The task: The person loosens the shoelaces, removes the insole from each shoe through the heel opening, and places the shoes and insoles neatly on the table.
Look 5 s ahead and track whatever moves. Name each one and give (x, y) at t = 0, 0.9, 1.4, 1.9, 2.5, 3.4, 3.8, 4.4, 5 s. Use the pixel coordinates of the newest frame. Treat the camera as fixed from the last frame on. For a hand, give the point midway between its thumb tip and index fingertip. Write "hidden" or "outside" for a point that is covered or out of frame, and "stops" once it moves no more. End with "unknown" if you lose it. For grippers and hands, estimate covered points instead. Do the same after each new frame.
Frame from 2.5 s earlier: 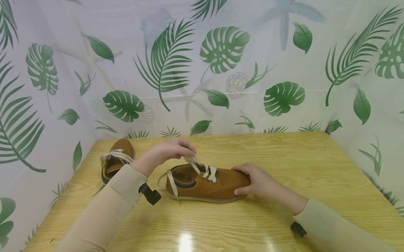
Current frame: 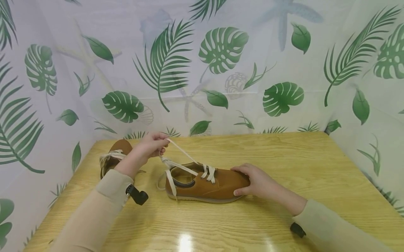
cream shoelace: (182, 162) (180, 160) (177, 159) (172, 162) (165, 165) (163, 163) (166, 151) (177, 142) (177, 156)
left hand: (179, 140) (171, 137) (167, 133) (160, 132) (144, 145) (127, 132) (116, 116) (155, 92) (176, 115)

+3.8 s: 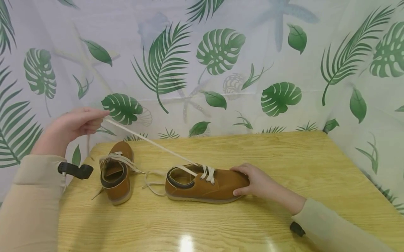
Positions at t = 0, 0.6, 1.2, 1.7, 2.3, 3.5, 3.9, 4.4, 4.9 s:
cream shoelace: (164, 151) (173, 142) (176, 157) (192, 170) stops
left hand: (115, 118) (153, 94) (175, 117) (183, 128) (182, 137) (190, 151) (193, 158) (193, 168) (188, 173)

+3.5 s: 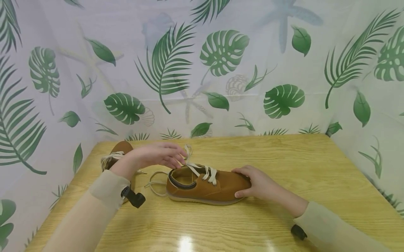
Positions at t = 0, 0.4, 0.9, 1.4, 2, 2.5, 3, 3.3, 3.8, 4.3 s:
left hand: (191, 152) (195, 159) (195, 169) (189, 174) (196, 175) (194, 177) (194, 178) (195, 177) (195, 170) (196, 174)

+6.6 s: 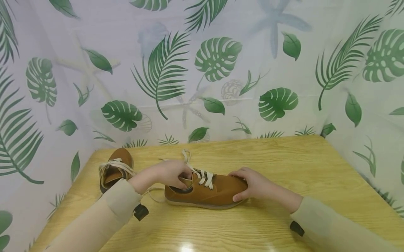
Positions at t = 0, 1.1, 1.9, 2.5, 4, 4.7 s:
tan insole: (186, 182) (185, 183) (182, 183) (182, 182) (177, 180) (173, 179)
left hand: (193, 180) (192, 181) (197, 172) (195, 170) (185, 167) (177, 165)

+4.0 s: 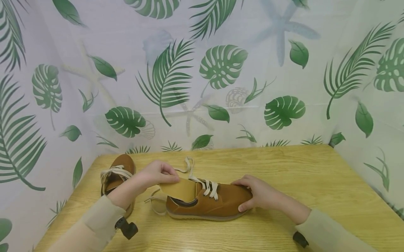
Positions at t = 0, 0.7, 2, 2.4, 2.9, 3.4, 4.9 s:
brown lace-up shoe: (210, 202) (209, 202) hidden (209, 202) (209, 202) (209, 202) (218, 202)
tan insole: (179, 190) (175, 188) (165, 185) (161, 184) (159, 185) (155, 184) (153, 178)
left hand: (187, 176) (180, 174) (160, 170) (155, 169) (152, 169) (146, 169) (142, 168)

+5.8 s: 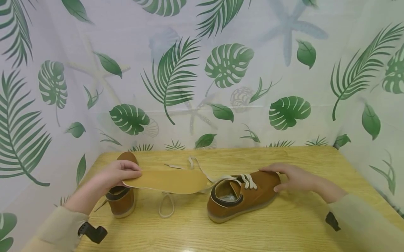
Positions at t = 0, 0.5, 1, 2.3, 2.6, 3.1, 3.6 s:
brown lace-up shoe: (243, 196) (245, 197) (245, 196) (256, 194) (265, 192) (275, 191) (293, 188)
tan insole: (166, 181) (168, 182) (167, 182) (156, 166) (154, 164) (156, 165) (166, 164)
right hand: (266, 175) (265, 171) (267, 169) (265, 176) (274, 182) (287, 179) (304, 173)

